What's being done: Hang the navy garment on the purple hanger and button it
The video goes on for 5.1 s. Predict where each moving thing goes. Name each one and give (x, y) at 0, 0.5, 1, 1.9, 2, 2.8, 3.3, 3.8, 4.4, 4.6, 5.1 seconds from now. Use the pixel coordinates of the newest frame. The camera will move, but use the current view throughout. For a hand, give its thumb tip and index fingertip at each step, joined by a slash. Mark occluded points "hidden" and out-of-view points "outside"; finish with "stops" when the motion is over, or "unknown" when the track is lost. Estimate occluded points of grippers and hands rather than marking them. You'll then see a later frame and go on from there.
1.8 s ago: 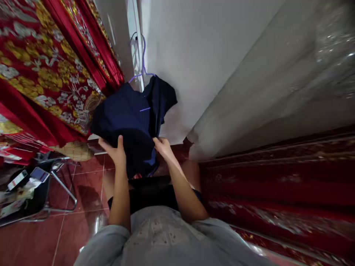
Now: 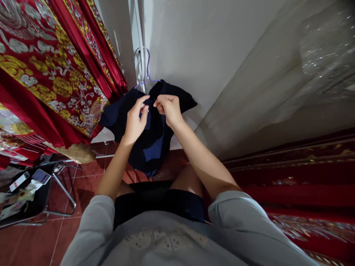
navy garment: (149, 124) (151, 121) (150, 123) (152, 140) (150, 140) (145, 131) (154, 124) (163, 121) (159, 132) (134, 152) (121, 144)
purple hanger: (148, 84) (148, 84) (148, 84) (148, 84) (148, 84) (148, 84) (148, 84) (147, 84) (139, 81) (129, 120) (106, 111)
left hand: (149, 109)/(150, 103) (127, 91)/(127, 94) unknown
right hand: (156, 95)/(156, 105) (151, 119)/(152, 125) (153, 125)/(154, 130) (155, 116)/(148, 111) (153, 112)/(150, 110) (162, 114)/(162, 116) (185, 101)/(187, 96) (191, 78)/(182, 94) (167, 125)/(162, 115) (156, 132)/(150, 122) (160, 116)/(155, 121)

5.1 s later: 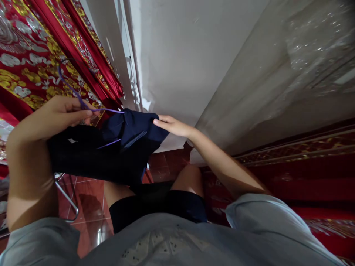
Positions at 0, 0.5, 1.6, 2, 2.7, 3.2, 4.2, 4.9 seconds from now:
navy garment: (116, 148) (144, 122) (145, 127) (139, 126) (142, 125) (144, 123) (147, 128) (146, 129)
purple hanger: (100, 117) (123, 79) (136, 95) stops
left hand: (95, 115)/(91, 122) (93, 95)/(92, 85) (128, 126)/(129, 125) (136, 142)/(138, 141) (139, 145)/(131, 138) (147, 147)/(149, 148) (149, 137)/(149, 129) (145, 112)/(146, 115)
right hand: (153, 119)/(150, 123) (188, 54)/(185, 75) (194, 104)/(195, 109) (146, 136)/(148, 146) (147, 144)/(152, 156) (147, 139)/(149, 145) (143, 113)/(147, 110) (147, 110)/(151, 116)

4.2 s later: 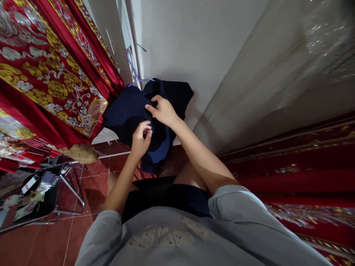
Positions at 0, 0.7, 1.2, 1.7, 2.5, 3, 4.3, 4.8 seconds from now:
navy garment: (149, 122) (148, 123) (149, 119) (153, 128) (150, 140) (147, 137) (143, 139) (162, 122)
left hand: (151, 131)/(151, 124) (146, 106)/(148, 109) (118, 91)/(120, 93) (125, 132)/(132, 137) (125, 142)/(128, 142) (104, 122)/(111, 111) (119, 106)/(125, 104) (115, 100)/(119, 98)
right hand: (145, 108)/(149, 104) (149, 103)/(153, 110) (146, 115)/(151, 122) (149, 140)/(152, 139) (151, 106)/(157, 111) (165, 110)/(173, 114) (168, 106)/(168, 105) (188, 78)/(182, 93)

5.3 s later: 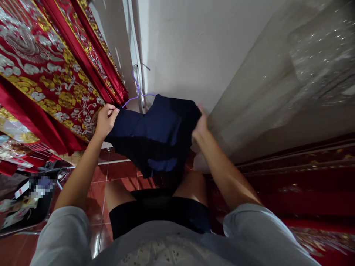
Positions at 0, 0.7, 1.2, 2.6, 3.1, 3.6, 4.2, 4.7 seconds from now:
navy garment: (156, 134) (146, 157) (142, 144) (140, 135) (150, 129) stops
purple hanger: (141, 100) (135, 139) (152, 118) (146, 101) stops
left hand: (117, 110)/(116, 111) (137, 134)/(134, 140) (125, 122)/(136, 124) (133, 147)/(130, 146) (153, 164)/(152, 160) (152, 164)/(152, 167) (161, 174)/(159, 176) (154, 167)/(155, 170)

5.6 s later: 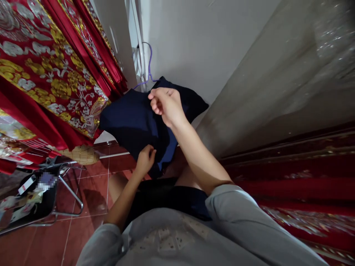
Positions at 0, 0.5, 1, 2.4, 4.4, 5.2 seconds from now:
navy garment: (147, 124) (156, 126) (144, 119) (152, 145) (168, 112) (139, 141)
purple hanger: (149, 83) (149, 83) (149, 83) (149, 83) (168, 56) (120, 114)
left hand: (155, 149)/(155, 150) (150, 103)/(149, 104) (102, 130)/(111, 129) (116, 146)/(118, 150) (126, 87)/(127, 84) (108, 101)/(106, 103)
right hand: (150, 85)/(150, 97) (149, 103)/(152, 111) (156, 129)/(157, 134) (159, 113)/(170, 120) (212, 73)/(206, 88) (170, 95)/(168, 105)

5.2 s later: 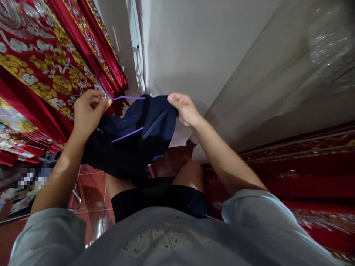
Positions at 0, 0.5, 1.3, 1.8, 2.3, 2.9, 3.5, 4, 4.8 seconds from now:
navy garment: (136, 137) (148, 118) (148, 119) (147, 119) (146, 119) (150, 123) (150, 123) (149, 118) (151, 144)
purple hanger: (118, 109) (141, 86) stops
left hand: (107, 97)/(105, 99) (141, 128)/(141, 126) (152, 147)/(137, 136) (151, 150)/(144, 140) (144, 147)/(142, 138) (141, 119)/(137, 105) (147, 99)/(146, 105) (132, 90)/(133, 97) (138, 124)/(141, 131)
right hand: (167, 93)/(166, 104) (208, 76)/(199, 82) (150, 147)/(153, 145) (152, 147)/(153, 149) (147, 133)/(146, 137) (148, 89)/(150, 101) (147, 96)/(150, 109) (149, 111)/(149, 119) (151, 146)/(150, 137)

